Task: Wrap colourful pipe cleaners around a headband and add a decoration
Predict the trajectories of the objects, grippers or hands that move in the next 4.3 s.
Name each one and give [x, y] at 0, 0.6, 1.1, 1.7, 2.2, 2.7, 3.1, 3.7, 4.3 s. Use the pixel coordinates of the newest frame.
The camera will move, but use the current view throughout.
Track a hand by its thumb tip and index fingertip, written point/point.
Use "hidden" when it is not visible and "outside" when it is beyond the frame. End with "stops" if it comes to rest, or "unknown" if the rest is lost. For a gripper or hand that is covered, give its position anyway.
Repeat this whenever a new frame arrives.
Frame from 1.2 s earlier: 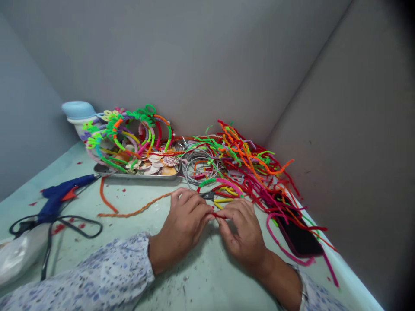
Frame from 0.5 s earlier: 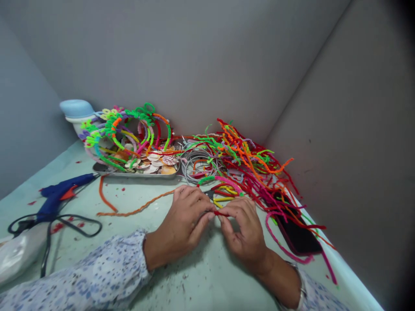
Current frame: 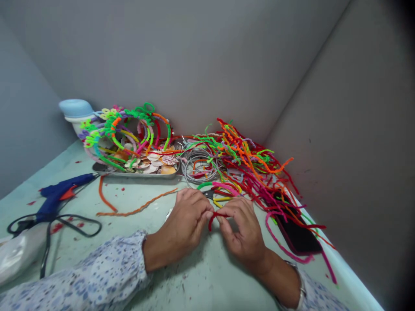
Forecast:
thin metal headband: [219, 215] [210, 212] [209, 212] [208, 212] [208, 212] [209, 213] [218, 214] stops
red pipe cleaner: [213, 218] [212, 216] [213, 217] [216, 226] [217, 225] [213, 220] [213, 217] [209, 208] [207, 205]
left hand: [213, 212]/[213, 220] [209, 216]/[214, 219] [210, 212]/[215, 213] [213, 214]/[215, 210] [211, 214]/[215, 211] [208, 216]/[216, 212] [208, 215]/[215, 213] [208, 210]/[207, 216] [210, 211]/[207, 220]

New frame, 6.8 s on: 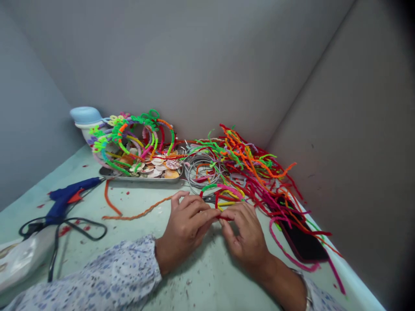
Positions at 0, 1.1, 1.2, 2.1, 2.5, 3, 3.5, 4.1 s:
thin metal headband: [223, 219] [221, 219] [222, 220] [221, 220] [221, 220] [221, 219] [211, 218] [211, 217]
red pipe cleaner: [222, 218] [220, 218] [220, 219] [217, 222] [213, 228] stops
left hand: [214, 217]/[221, 215] [211, 218]/[215, 218] [210, 218]/[215, 217] [212, 218]/[217, 222] [214, 218]/[217, 223] [216, 216]/[217, 225] [211, 221]/[218, 223] [216, 219]/[216, 217]

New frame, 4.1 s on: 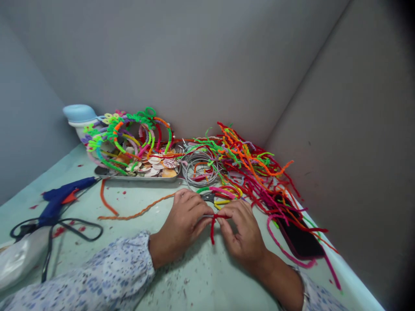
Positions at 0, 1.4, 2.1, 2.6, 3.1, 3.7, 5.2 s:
thin metal headband: [208, 216] [219, 218] [220, 218] [219, 218] [218, 220] [218, 219] [217, 216]
red pipe cleaner: [213, 225] [215, 218] [214, 215] [213, 212] [212, 208] [211, 208] [218, 216]
left hand: [213, 217]/[214, 216] [213, 218]/[214, 219] [214, 218]/[212, 221] [213, 217]/[211, 222] [214, 216]/[208, 224] [212, 214]/[206, 223] [208, 216]/[214, 213]

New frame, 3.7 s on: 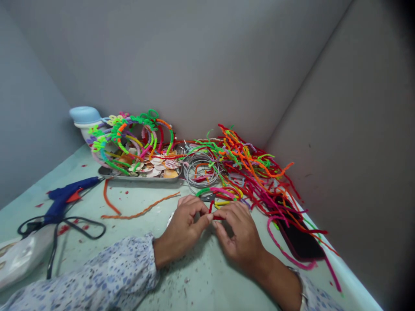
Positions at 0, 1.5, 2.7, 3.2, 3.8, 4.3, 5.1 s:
red pipe cleaner: [211, 208] [219, 216] [218, 218] [217, 217] [214, 218] stops
left hand: [213, 214]/[206, 223] [209, 216]/[215, 213] [210, 215]/[215, 217] [208, 216]/[213, 219] [210, 215]/[213, 218] [214, 216]/[215, 216] [211, 216]/[215, 221]

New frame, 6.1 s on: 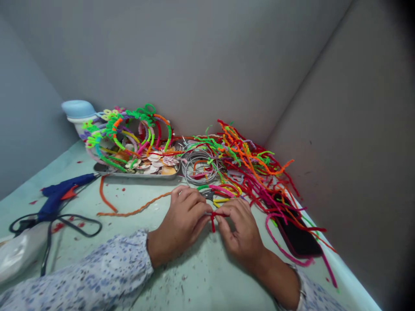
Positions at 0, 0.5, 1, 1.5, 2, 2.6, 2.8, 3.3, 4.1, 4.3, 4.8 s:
thin metal headband: [209, 213] [217, 215] [218, 217] [219, 215] [217, 219] [216, 218] [216, 219] [207, 211] [218, 214] stops
red pipe cleaner: [213, 219] [213, 220] [213, 216] [214, 214] [210, 212] [209, 210] [208, 210] [213, 209] [218, 214] stops
left hand: [209, 214]/[212, 213] [209, 215]/[213, 216] [211, 216]/[212, 219] [212, 216]/[211, 218] [211, 215]/[207, 221] [210, 212]/[207, 220] [210, 211]/[206, 221] [208, 213]/[212, 206] [210, 212]/[214, 212] stops

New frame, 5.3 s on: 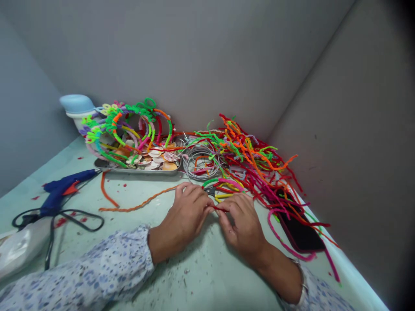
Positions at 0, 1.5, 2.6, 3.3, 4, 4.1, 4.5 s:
thin metal headband: [219, 208] [211, 209] [218, 213] [222, 209] stops

